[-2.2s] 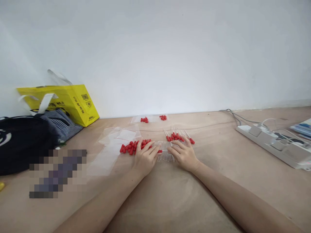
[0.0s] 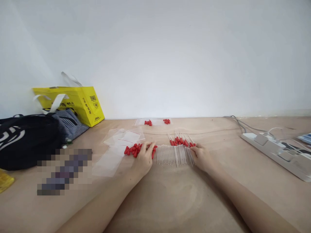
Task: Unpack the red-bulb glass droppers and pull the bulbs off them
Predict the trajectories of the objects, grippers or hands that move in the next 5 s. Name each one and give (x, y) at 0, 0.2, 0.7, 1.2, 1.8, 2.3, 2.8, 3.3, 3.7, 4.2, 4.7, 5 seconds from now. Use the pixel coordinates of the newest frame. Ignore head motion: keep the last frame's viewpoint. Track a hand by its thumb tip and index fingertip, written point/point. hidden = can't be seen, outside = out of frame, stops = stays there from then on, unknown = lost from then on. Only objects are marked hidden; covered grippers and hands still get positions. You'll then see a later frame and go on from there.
red dropper bulb: (155, 147) (140, 141) (132, 141) hidden hidden hidden hidden hidden hidden hidden hidden hidden
red dropper bulb: hidden hidden hidden (196, 147) (195, 142) (167, 155) (160, 152) (164, 154) (164, 156) (165, 161) (158, 153) (148, 144)
clear glass dropper tube: hidden hidden hidden hidden (192, 136) (160, 143) (167, 151) (169, 155) (169, 156) (170, 161) (181, 148) (180, 150)
left hand: (150, 150)/(156, 143) (138, 143)/(141, 137) (136, 142)/(135, 141) (159, 157)/(159, 158) (162, 159)/(162, 160) (166, 155)/(166, 156) (159, 153)/(161, 152) (164, 155)/(166, 152) (162, 155)/(168, 154) (160, 158)/(167, 161) (155, 153)/(160, 149) (150, 149)/(154, 141)
right hand: (192, 150)/(189, 154) (191, 150)/(185, 150) (194, 145)/(193, 148) (198, 145)/(199, 147) (195, 144)/(196, 147) (170, 159)/(170, 161) (175, 156)/(173, 150) (177, 154)/(170, 154) (175, 156)/(169, 156) (177, 159)/(171, 161) (186, 149)/(182, 147) (183, 150)/(179, 150)

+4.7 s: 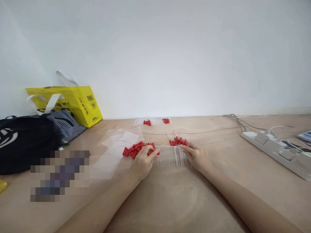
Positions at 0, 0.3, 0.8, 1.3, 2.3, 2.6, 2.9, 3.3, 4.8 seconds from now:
red dropper bulb: (158, 153) (147, 145) (138, 142) (135, 140) hidden hidden hidden hidden hidden
red dropper bulb: hidden hidden hidden hidden (192, 139) (167, 154) (157, 151) (160, 155) (164, 163)
clear glass dropper tube: hidden hidden hidden hidden (189, 133) (160, 147) (155, 141) (167, 154) (168, 163)
left hand: (155, 154)/(160, 150) (149, 150)/(153, 141) (139, 143)/(136, 141) (135, 142)/(133, 142) (154, 152)/(157, 151) (163, 155)/(167, 153) (158, 152)/(160, 155) (161, 155)/(160, 156) (163, 163)/(165, 163)
right hand: (186, 149)/(182, 147) (183, 150)/(179, 150) (180, 151)/(178, 154) (182, 147)/(181, 147) (191, 140)/(191, 146) (169, 156)/(173, 160) (171, 157)/(171, 157) (174, 156)/(171, 148) (174, 162)/(170, 163)

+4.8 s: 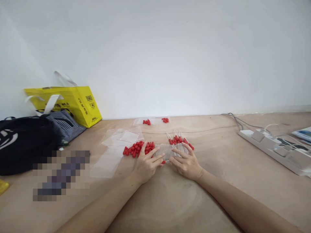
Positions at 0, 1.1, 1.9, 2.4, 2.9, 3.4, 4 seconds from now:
red dropper bulb: (164, 162) (162, 162) (131, 141) (127, 146) hidden hidden hidden
clear glass dropper tube: (168, 162) (167, 161) (172, 149) (171, 154) hidden hidden hidden
left hand: (163, 161)/(165, 162) (159, 159)/(163, 161) (131, 143)/(132, 135) (130, 144)/(129, 146) (133, 144)/(134, 145) (150, 153)/(151, 158) (150, 153)/(150, 158)
right hand: (174, 160)/(169, 161) (175, 158)/(172, 159) (176, 150)/(169, 149) (171, 152)/(169, 155) (188, 141)/(190, 143) unknown

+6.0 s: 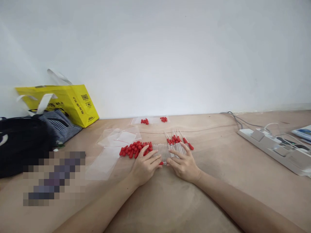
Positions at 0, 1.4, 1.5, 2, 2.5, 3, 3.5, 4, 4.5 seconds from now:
red dropper bulb: (161, 164) (130, 146) (130, 146) hidden hidden hidden hidden hidden hidden
clear glass dropper tube: (166, 164) (176, 151) (175, 151) (175, 154) hidden hidden hidden hidden hidden
red dropper bulb: hidden hidden hidden hidden (179, 137) (175, 139) (159, 163) (164, 162) (163, 162)
clear glass dropper tube: hidden hidden hidden hidden hidden (171, 128) (167, 149) (168, 161) (167, 162)
left hand: (162, 163)/(164, 162) (134, 145)/(134, 144) (135, 145)/(135, 145) (135, 144)/(135, 143) (149, 154)/(152, 154) (153, 156)/(155, 155) (161, 164)/(163, 164) (160, 164)/(168, 160) (162, 162)/(166, 160)
right hand: (170, 162)/(166, 163) (179, 151)/(174, 151) (177, 151)/(174, 154) (176, 151)/(174, 152) (178, 136)/(181, 139) (175, 138)/(176, 145) (162, 155)/(163, 164) (172, 159)/(168, 157) (170, 162)/(166, 160)

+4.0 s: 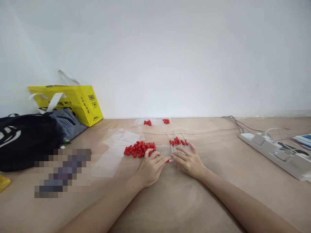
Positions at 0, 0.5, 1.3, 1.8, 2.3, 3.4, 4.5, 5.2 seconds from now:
red dropper bulb: (167, 161) (166, 161) (157, 159) (145, 143) (136, 139) hidden hidden hidden
clear glass dropper tube: (172, 161) (170, 161) (181, 155) (184, 149) (181, 154) hidden hidden hidden
red dropper bulb: hidden hidden hidden hidden hidden (188, 142) (187, 137) (169, 156)
clear glass dropper tube: hidden hidden hidden hidden hidden hidden (184, 129) (177, 154)
left hand: (164, 163)/(171, 159) (166, 161)/(169, 160) (157, 159)/(160, 159) (144, 147)/(147, 140) (139, 143)/(136, 143) (146, 145)/(144, 145) (146, 146)/(146, 147) (167, 157)/(169, 154)
right hand: (175, 159)/(171, 157) (173, 162)/(169, 159) (183, 156)/(179, 155) (186, 148)/(181, 147) (183, 153)/(181, 154) (179, 175)/(186, 163) (185, 135)/(186, 139) (171, 157)/(172, 156)

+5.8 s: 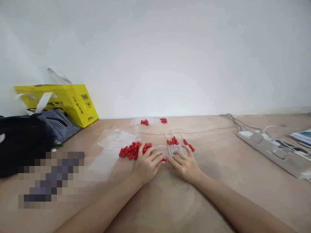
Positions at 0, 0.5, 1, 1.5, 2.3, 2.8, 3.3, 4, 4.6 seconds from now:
red dropper bulb: (164, 160) (165, 163) (158, 160) (153, 149) (129, 143) hidden hidden hidden hidden
clear glass dropper tube: (169, 160) (169, 163) (176, 156) (168, 140) hidden hidden hidden hidden hidden
red-bulb glass dropper: hidden hidden hidden hidden hidden (174, 140) (172, 141) (179, 150) (168, 158)
left hand: (164, 160)/(167, 157) (164, 161)/(165, 164) (158, 159)/(160, 161) (150, 152)/(154, 146) (128, 142)/(126, 144) (125, 140)/(125, 143) (125, 141)/(126, 143) (165, 162)/(166, 159) (164, 159)/(164, 157)
right hand: (172, 160)/(165, 159) (174, 162)/(169, 163) (180, 158)/(176, 158) (171, 142)/(170, 137) (174, 139)/(174, 139) (176, 138)/(178, 141) (169, 139)/(172, 139) (178, 150)/(176, 150) (179, 155)/(179, 154)

